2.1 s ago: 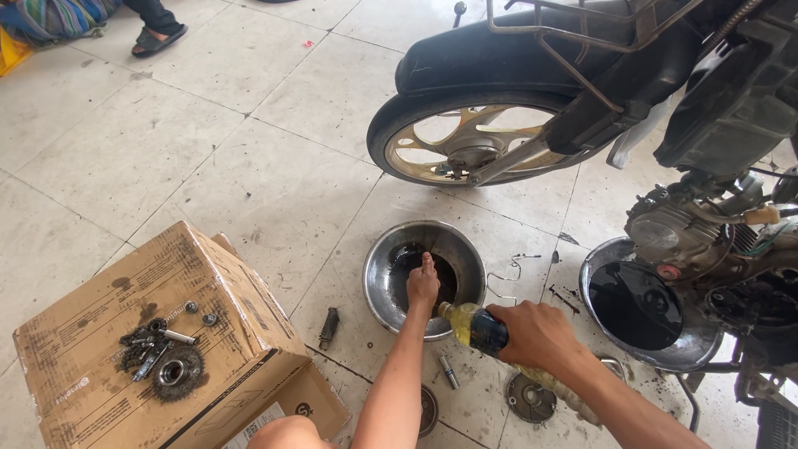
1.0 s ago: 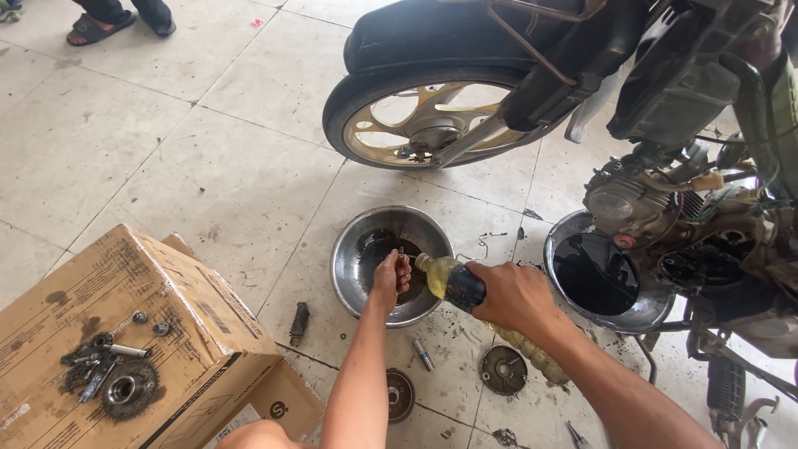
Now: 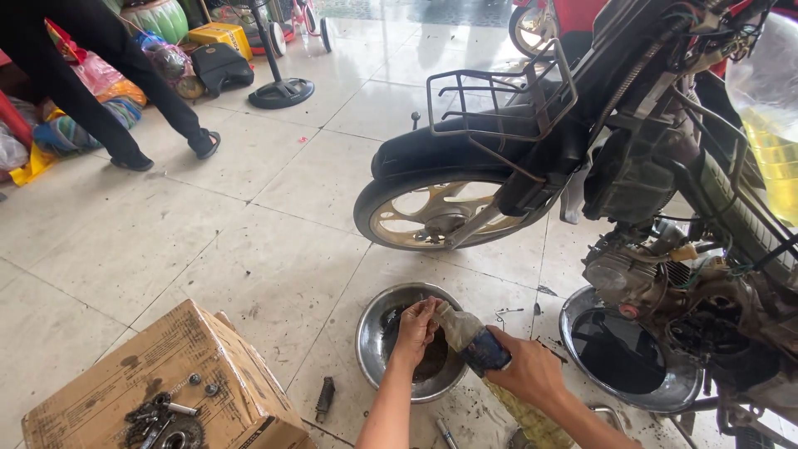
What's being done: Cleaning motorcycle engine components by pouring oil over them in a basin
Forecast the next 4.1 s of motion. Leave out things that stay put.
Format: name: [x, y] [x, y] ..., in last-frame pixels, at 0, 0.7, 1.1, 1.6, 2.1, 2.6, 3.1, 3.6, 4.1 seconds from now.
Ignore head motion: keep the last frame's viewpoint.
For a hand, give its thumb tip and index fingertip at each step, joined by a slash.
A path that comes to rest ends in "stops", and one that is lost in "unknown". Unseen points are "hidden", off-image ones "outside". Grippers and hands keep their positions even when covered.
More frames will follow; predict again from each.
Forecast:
plastic oil bottle with blue label: [501, 372] [517, 352] [522, 357] [514, 353] [524, 351] [554, 367] [540, 360] [507, 378] [499, 358]
round metal clutch cover plate: [525, 442] [525, 442] [525, 442] [525, 442] [525, 442] [525, 442] [467, 334] [412, 323] [413, 331]
left hand: [433, 300]/[439, 305] [421, 306]/[420, 307] [416, 319]/[414, 318] [226, 319]/[226, 329] [243, 311]/[230, 299] outside/[528, 415] [471, 328]/[448, 314] [405, 314]/[395, 322] [415, 319]/[400, 323]
right hand: [491, 376]/[493, 328] [514, 363]/[532, 314] [524, 374]/[535, 316] [513, 367]/[521, 305] [525, 367]/[535, 313] [559, 388]/[551, 327] [541, 373]/[529, 319] [502, 383]/[484, 333] [486, 360]/[474, 328]

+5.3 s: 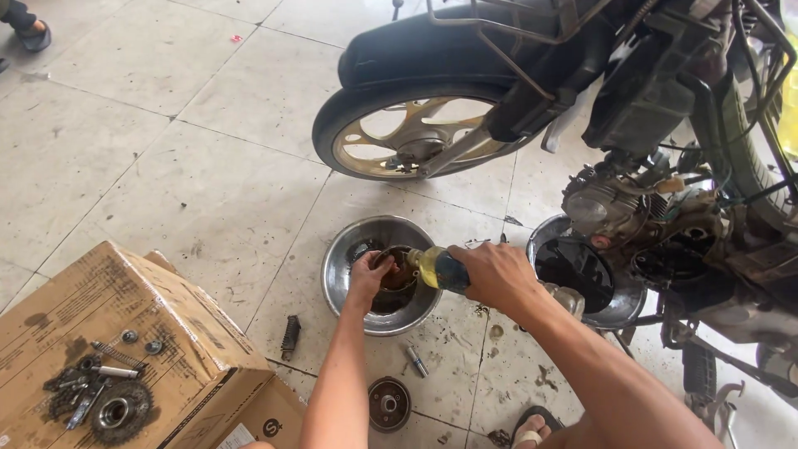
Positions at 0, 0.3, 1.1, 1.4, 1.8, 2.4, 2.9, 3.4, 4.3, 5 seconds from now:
round metal clutch cover plate: [397, 269] [400, 262] [390, 270] [393, 278] [395, 274] [397, 280] [402, 282] [403, 283] [399, 278] [405, 286]
left hand: [392, 260]/[386, 255] [393, 267]/[388, 246] [389, 251]/[384, 261] [394, 251]/[378, 261] [396, 247]/[380, 249] [398, 262]/[392, 253] [392, 262]/[398, 257] [397, 259]/[391, 254] [384, 259]/[390, 254] [385, 251]/[399, 264]

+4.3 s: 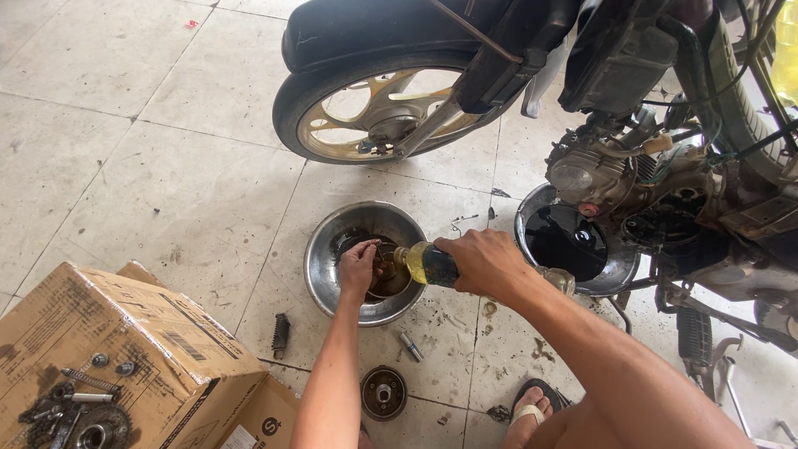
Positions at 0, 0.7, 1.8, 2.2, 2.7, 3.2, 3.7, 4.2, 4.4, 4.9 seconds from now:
round metal clutch cover plate: [385, 268] [391, 276] [387, 278] [394, 278] [393, 278] [393, 281] [392, 257] [390, 252] [388, 253] [385, 279]
left hand: [372, 248]/[378, 243] [372, 240]/[389, 251] [360, 250]/[375, 254] [386, 275]/[385, 250] [385, 254]/[390, 250] [390, 253]/[385, 260] [383, 259]/[376, 241] [356, 242]/[374, 239] [364, 238]/[374, 234] [364, 254]/[370, 257]

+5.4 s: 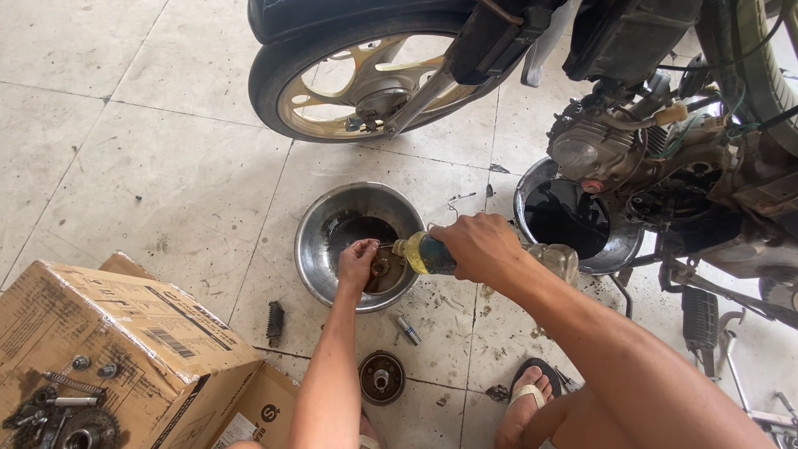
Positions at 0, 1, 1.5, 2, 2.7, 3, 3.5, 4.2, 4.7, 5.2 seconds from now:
round metal clutch cover plate: [382, 267] [391, 270] [389, 258] [389, 259] [380, 251] [382, 246] [367, 250] [385, 257] [379, 256] [384, 264]
left hand: [376, 244]/[375, 244] [381, 255]/[381, 248] [387, 259]/[379, 242] [376, 257]/[366, 230] [379, 254]/[381, 247] [378, 253]/[378, 245] [336, 227]/[377, 229] [369, 239]/[373, 233] [381, 240]/[371, 237] [380, 235]/[385, 235]
right hand: [465, 266]/[436, 232] [465, 269]/[436, 238] [468, 262]/[438, 231] [460, 260]/[431, 230] [460, 250]/[432, 230] [468, 247]/[442, 228] [471, 259]/[442, 226] stops

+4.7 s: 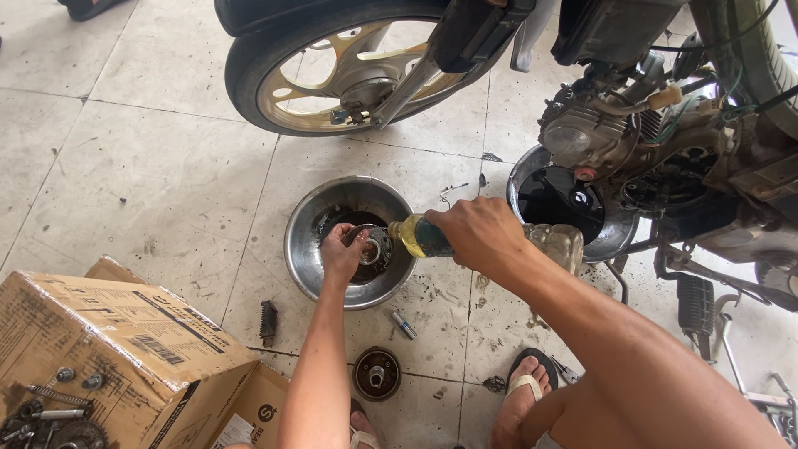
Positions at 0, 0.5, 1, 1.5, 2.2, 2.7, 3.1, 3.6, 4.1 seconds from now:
round metal clutch cover plate: [370, 251] [376, 259] [369, 254] [370, 253] [363, 243] [366, 237] [366, 215] stops
left hand: [372, 234]/[362, 231] [371, 229]/[376, 229] [347, 229]/[351, 220] [361, 228]/[364, 225] [346, 219]/[349, 214] [346, 213]/[344, 209] [363, 225]/[355, 205] [365, 227]/[347, 213] [360, 224]/[348, 209]
right hand: [462, 248]/[432, 215] [463, 251]/[431, 219] [461, 249]/[429, 219] [455, 248]/[424, 217] [456, 245]/[427, 214] [455, 246]/[425, 216] [460, 234]/[429, 215] [458, 233]/[430, 213] [456, 227]/[429, 209]

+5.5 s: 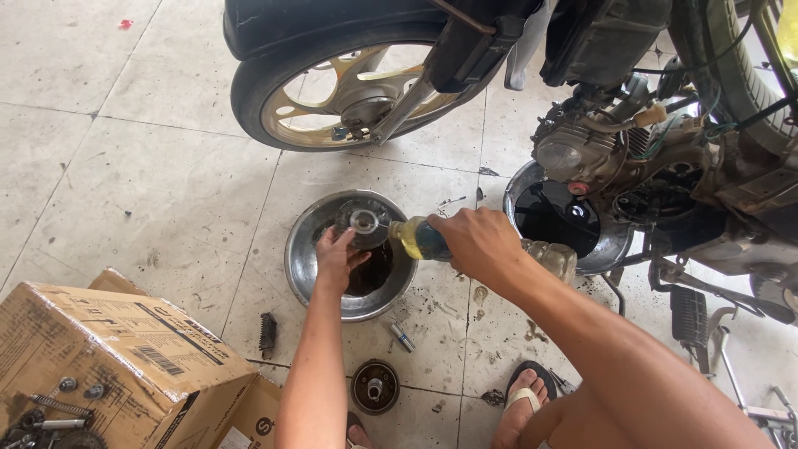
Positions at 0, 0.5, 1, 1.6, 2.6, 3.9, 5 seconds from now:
plastic oil bottle with blue label: [481, 247] [475, 250] [480, 259] [481, 258] [474, 262] [481, 256] [497, 267]
round metal clutch cover plate: [364, 222] [365, 234] [372, 251] [374, 251] [368, 237] [366, 249] [387, 245]
left hand: [351, 228]/[346, 224] [347, 230]/[346, 223] [367, 259]/[365, 264] [370, 260]/[366, 266] [356, 240]/[355, 243] [364, 248]/[357, 246] [382, 259]/[382, 261]
right hand: [460, 252]/[434, 221] [455, 253]/[430, 225] [459, 265]/[433, 234] [455, 257]/[430, 230] [453, 264]/[423, 239] [455, 250]/[425, 230] [487, 275]/[460, 242]

